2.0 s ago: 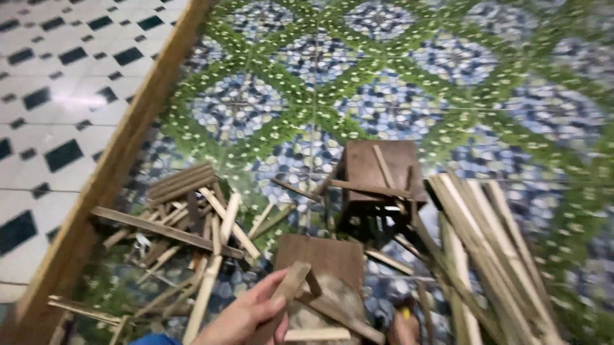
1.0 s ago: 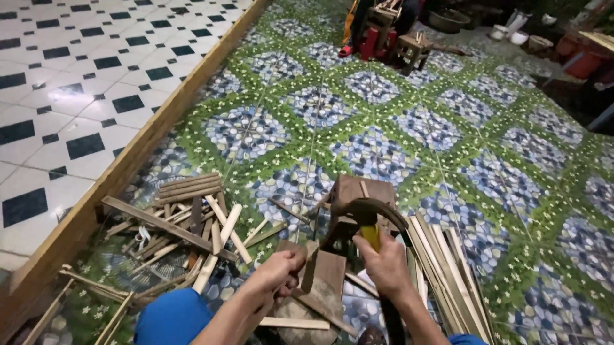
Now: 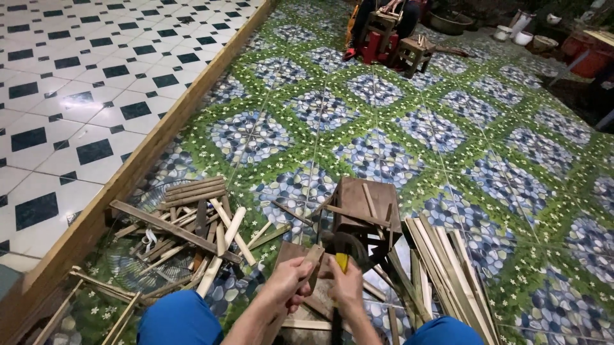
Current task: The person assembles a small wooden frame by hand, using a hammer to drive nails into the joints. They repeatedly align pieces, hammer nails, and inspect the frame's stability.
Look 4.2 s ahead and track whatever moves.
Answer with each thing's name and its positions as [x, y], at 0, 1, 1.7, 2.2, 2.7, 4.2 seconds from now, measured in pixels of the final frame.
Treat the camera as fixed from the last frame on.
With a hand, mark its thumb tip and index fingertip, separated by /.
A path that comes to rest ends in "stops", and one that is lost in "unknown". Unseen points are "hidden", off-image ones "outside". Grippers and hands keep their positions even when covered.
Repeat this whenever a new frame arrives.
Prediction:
claw hammer with yellow and black handle: [341, 278] [371, 264] [347, 279] [381, 294] hidden hidden
long brown bamboo slat: [291, 295] [292, 294] [278, 311] [256, 307] [263, 298] [292, 288]
short brown bamboo slat: [315, 273] [315, 276] [307, 281] [311, 276] [317, 275] [335, 275]
left hand: [306, 264]/[319, 269] [315, 264]/[319, 275] [299, 277]/[304, 254] [260, 261]/[274, 248] [259, 261]/[273, 256] [313, 251]/[317, 247]
right hand: [331, 260]/[332, 263] [351, 251]/[349, 256] [332, 271]/[334, 279] [379, 278]/[372, 300] [389, 303]/[388, 294] [341, 297]/[330, 294]

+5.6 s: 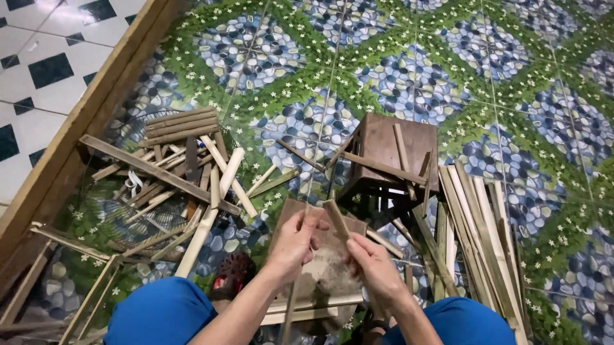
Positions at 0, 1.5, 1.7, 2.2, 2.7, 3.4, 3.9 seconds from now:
long brown bamboo slat: [295, 283] [298, 272] [296, 273] [300, 273] [301, 275] [296, 276] [272, 253]
short brown bamboo slat: [351, 247] [345, 241] [353, 241] [382, 223] [382, 210] [351, 223] [341, 205]
left hand: [314, 213]/[320, 215] [326, 215]/[347, 232] [326, 216]/[346, 235] [338, 233]/[352, 244] [340, 237]/[327, 265] [346, 252]/[330, 271] [340, 255]/[334, 259]
right hand: [353, 244]/[339, 240] [355, 251]/[347, 234] [359, 251]/[351, 237] [364, 252]/[352, 242] [364, 248]/[350, 237] [357, 251]/[352, 238] [348, 249]/[350, 228]

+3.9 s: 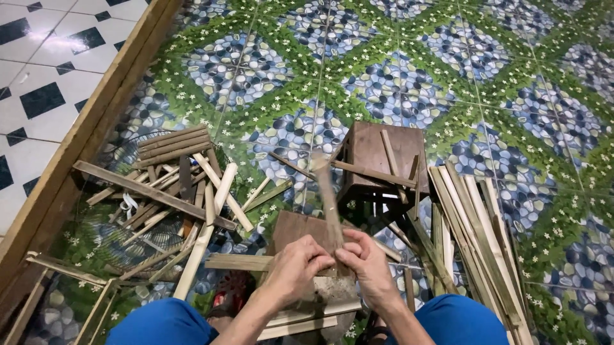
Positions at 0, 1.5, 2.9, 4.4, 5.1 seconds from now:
long brown bamboo slat: [264, 263] [279, 278] [236, 309] [254, 296] [251, 297]
short brown bamboo slat: [330, 211] [339, 220] [305, 259] [343, 238] [348, 250]
left hand: [330, 261]/[326, 265] [316, 251]/[318, 261] [253, 229]/[258, 232] [308, 246]/[302, 267] [285, 236]/[288, 261]
right hand: [339, 254]/[341, 233] [337, 251]/[337, 248] [339, 274]/[336, 270] [319, 265]/[321, 264] [318, 262]/[313, 261]

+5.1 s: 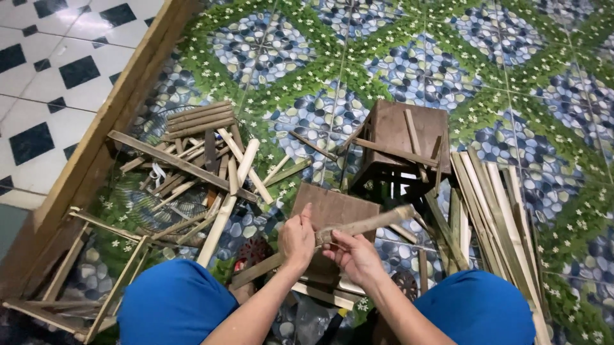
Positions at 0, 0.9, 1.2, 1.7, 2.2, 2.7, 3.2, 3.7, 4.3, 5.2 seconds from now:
long brown bamboo slat: [273, 262] [275, 247] [281, 237] [280, 250] [283, 256] [281, 257] [277, 264] [278, 272] [268, 264] [274, 256]
short brown bamboo slat: [366, 224] [362, 216] [351, 201] [333, 212] [329, 212] [330, 212] [332, 219] [332, 216] [331, 212] [331, 217]
left hand: [307, 208]/[308, 232] [323, 206]/[319, 223] [343, 227]/[331, 215] [345, 239]/[328, 242] [331, 221]/[335, 241] [328, 265]/[329, 252] [328, 258]/[323, 260] [327, 253]/[324, 257] [320, 259]/[318, 260] [327, 256]/[324, 256]
right hand: [338, 234]/[332, 234] [344, 227]/[337, 231] [333, 234]/[329, 241] [338, 245]/[331, 243] [340, 257]/[333, 245] [337, 264]/[334, 251] [342, 293]/[345, 273] [345, 259]/[344, 254] [392, 305]/[390, 312] [355, 305]/[360, 311]

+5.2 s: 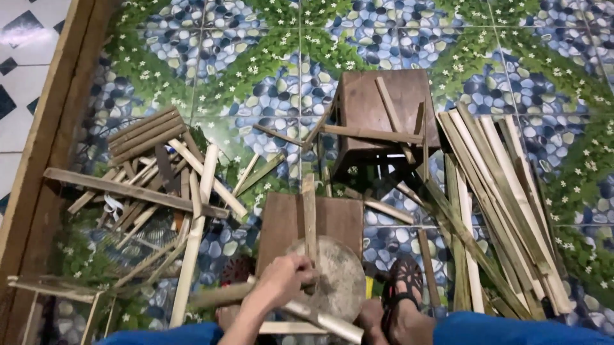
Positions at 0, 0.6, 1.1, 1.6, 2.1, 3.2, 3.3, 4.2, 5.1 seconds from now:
claw hammer with yellow and black handle: hidden [386, 279] [350, 281] [347, 288] [345, 287] [343, 288] [343, 289] [343, 287] [349, 293]
long brown bamboo slat: [248, 290] [256, 282] [257, 296] [262, 284] [272, 307] [276, 296] [277, 297] [254, 290] [258, 290]
short brown bamboo slat: [310, 228] [310, 223] [309, 218] [306, 221] [306, 220] [303, 217] [303, 218] [303, 217] [306, 222]
left hand: [310, 277]/[309, 276] [311, 256]/[311, 255] [315, 274]/[315, 275] [313, 265]/[307, 265] [311, 260]/[314, 269] [311, 268]/[311, 277] [310, 267]/[310, 276] [311, 267]/[309, 273] [315, 269]/[316, 273]
right hand: [360, 300]/[366, 305] [362, 271]/[377, 265] [333, 273]/[344, 268] [335, 274]/[344, 270] [331, 276]/[340, 271] [333, 275]/[340, 270] [335, 275]/[340, 270] [335, 274]/[339, 268] [335, 277]/[343, 275]

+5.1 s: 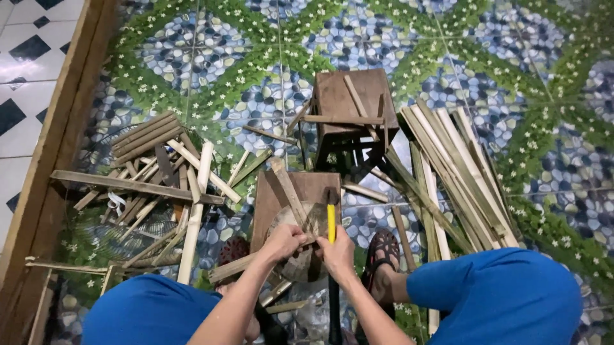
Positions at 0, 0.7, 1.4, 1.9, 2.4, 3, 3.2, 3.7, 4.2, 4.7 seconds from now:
claw hammer with yellow and black handle: [333, 253] [349, 270] [351, 267] [362, 267] [351, 269] [352, 266] [358, 263] [364, 256] stops
long brown bamboo slat: [254, 260] [259, 256] [257, 253] [260, 258] [261, 254] [261, 259] [270, 242] [292, 244] [292, 247] [294, 251]
short brown bamboo slat: [293, 198] [295, 194] [297, 192] [292, 193] [297, 198] [285, 188] [308, 182] stops
left hand: [303, 238]/[304, 243] [304, 235]/[306, 237] [304, 231]/[304, 235] [311, 227]/[303, 220] [306, 224]/[295, 219] [308, 241]/[304, 222] [316, 228]/[311, 212] [324, 227]/[324, 215] [324, 232]/[322, 205] [328, 228]/[327, 216]
right hand: [320, 240]/[327, 239] [341, 276]/[349, 272] [346, 272]/[350, 262] [352, 268]/[358, 266] [345, 272]/[350, 268] [344, 266]/[348, 264] [349, 262]/[352, 261] [355, 254]/[356, 256] stops

